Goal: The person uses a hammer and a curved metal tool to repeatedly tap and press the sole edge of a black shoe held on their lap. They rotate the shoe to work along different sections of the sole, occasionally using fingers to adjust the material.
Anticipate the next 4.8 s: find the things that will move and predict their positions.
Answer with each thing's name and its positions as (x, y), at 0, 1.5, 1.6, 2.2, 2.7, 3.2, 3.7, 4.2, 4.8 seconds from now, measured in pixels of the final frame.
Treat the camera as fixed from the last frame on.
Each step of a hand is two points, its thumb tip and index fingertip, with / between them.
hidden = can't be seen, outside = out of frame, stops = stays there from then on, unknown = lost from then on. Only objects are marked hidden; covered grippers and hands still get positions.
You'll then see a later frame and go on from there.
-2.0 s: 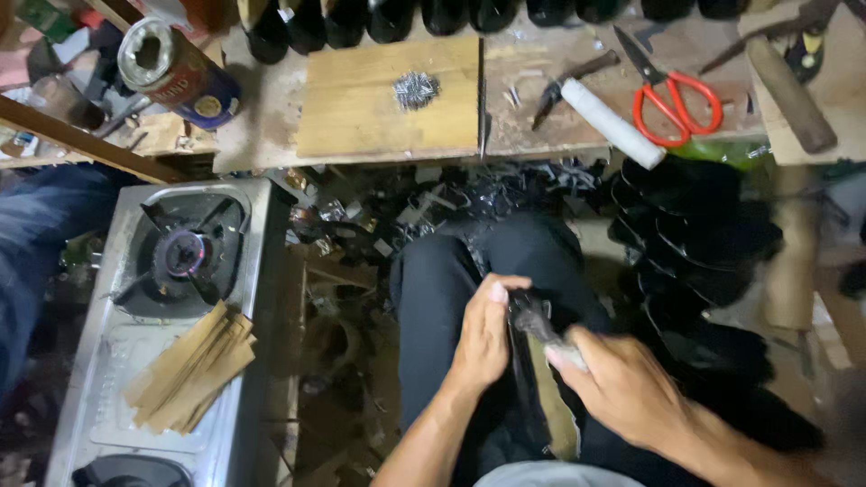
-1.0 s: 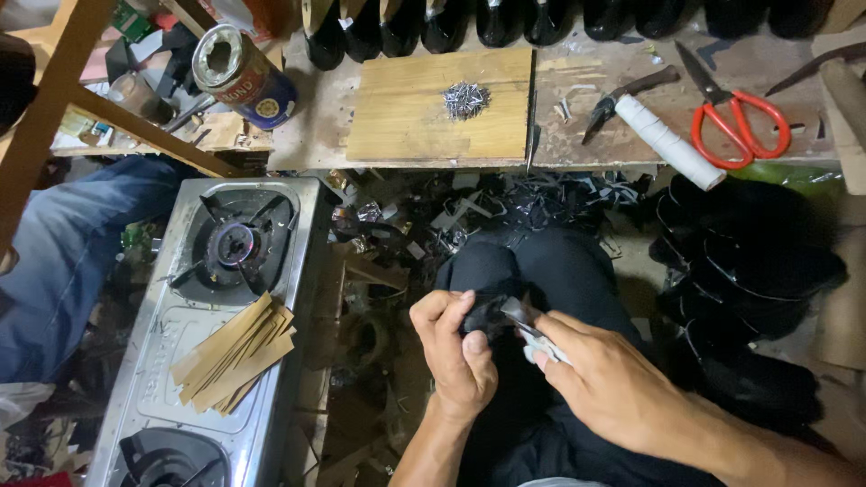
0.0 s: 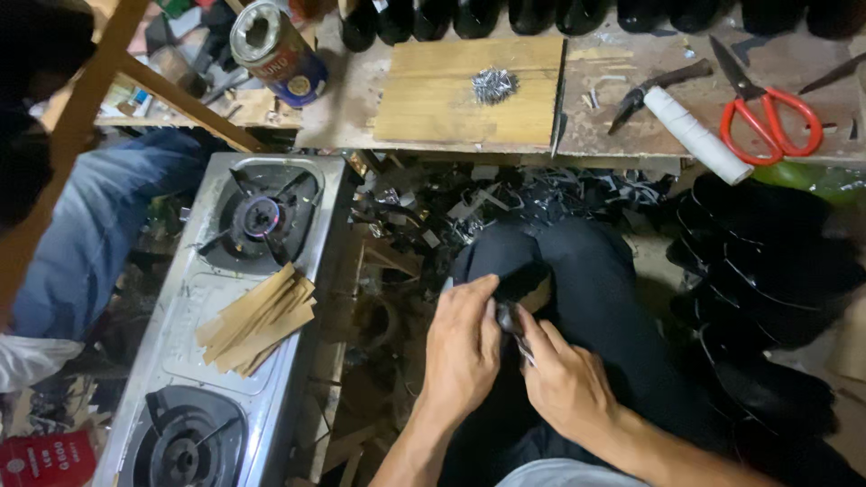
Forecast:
black shoe on a wooden last: (518, 295) (551, 264) (550, 264) (544, 261) (551, 261) (549, 266) (553, 270) (550, 259) (548, 256)
pliers with white-wrapped handles: (521, 341) (591, 402) stops
hammer with white handle: (686, 126) (686, 126) (686, 126) (684, 218) (575, 315) (542, 309) (555, 314) (626, 345) (540, 323)
left hand: (489, 310)/(492, 279) (509, 302)/(500, 255) (509, 303)/(501, 256) (504, 299)/(501, 261) (505, 303)/(492, 251) (506, 305)/(479, 251) (496, 287)/(490, 254) (509, 292)/(491, 250) (511, 292)/(484, 247)
right hand: (524, 352)/(521, 315) (636, 209)/(643, 181) (651, 170)/(664, 140) (628, 223)/(634, 217) (555, 320)/(554, 308) (529, 327)/(528, 297) (534, 323)/(535, 302) (559, 348)/(555, 319) (527, 330)/(523, 280)

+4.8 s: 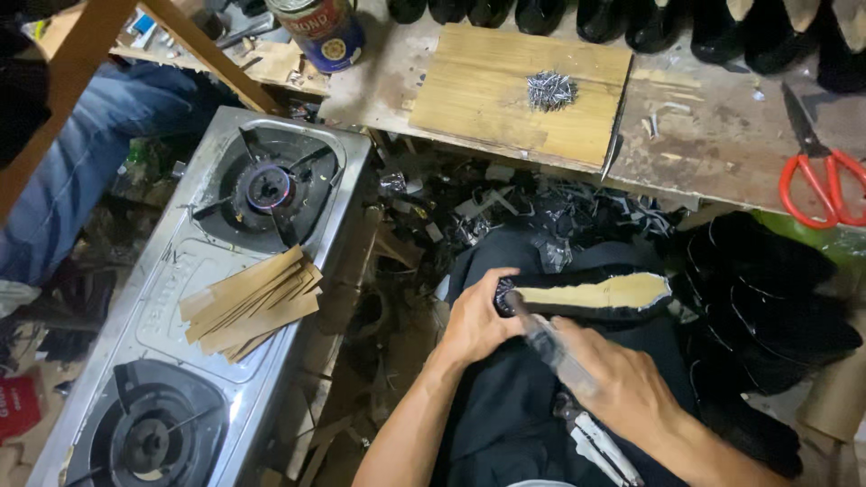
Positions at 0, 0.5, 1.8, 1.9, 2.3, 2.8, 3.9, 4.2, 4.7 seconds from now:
black shoe on a wooden last: (585, 295) (583, 299) (585, 299) (584, 298) (584, 302) (586, 316) (624, 315) (629, 315) (610, 342)
hammer with white handle: (568, 365) (576, 364) (613, 386) (634, 433) (602, 374) (657, 355) (694, 365) outside (757, 442)
left hand: (540, 326)/(515, 271) (540, 331)/(516, 276) (538, 330)/(512, 274) (539, 330)/(512, 274) (542, 334)/(513, 279) (544, 351)/(515, 293) (594, 355)/(603, 274) (596, 349)/(607, 269) (578, 354)/(567, 284)
right hand: (563, 377)/(568, 325) (568, 385)/(575, 336) (574, 379)/(589, 341) (574, 387)/(590, 344) (586, 383)/(594, 352) (645, 383)/(655, 373) (680, 382)/(697, 354) outside (722, 448)/(740, 419)

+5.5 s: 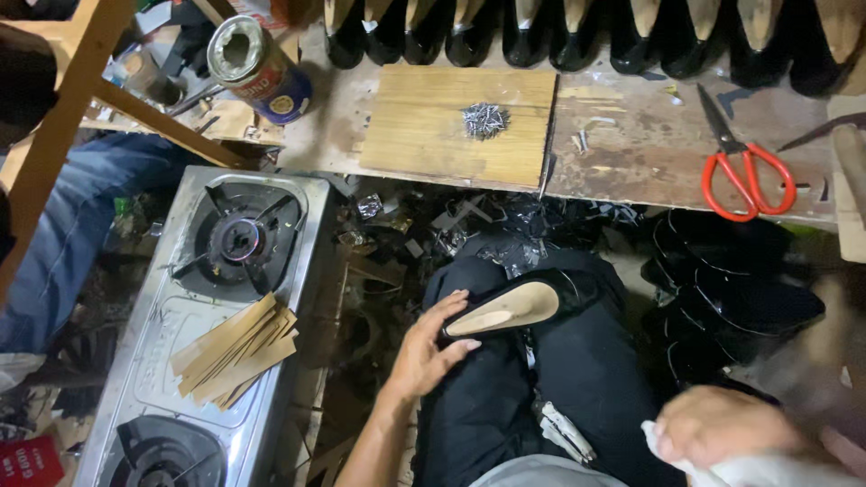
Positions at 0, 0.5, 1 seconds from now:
hammer with white handle: (731, 433) (565, 366) (645, 156)
right hand: (728, 456)/(732, 409) (561, 389)/(567, 338) (646, 190)/(662, 146)

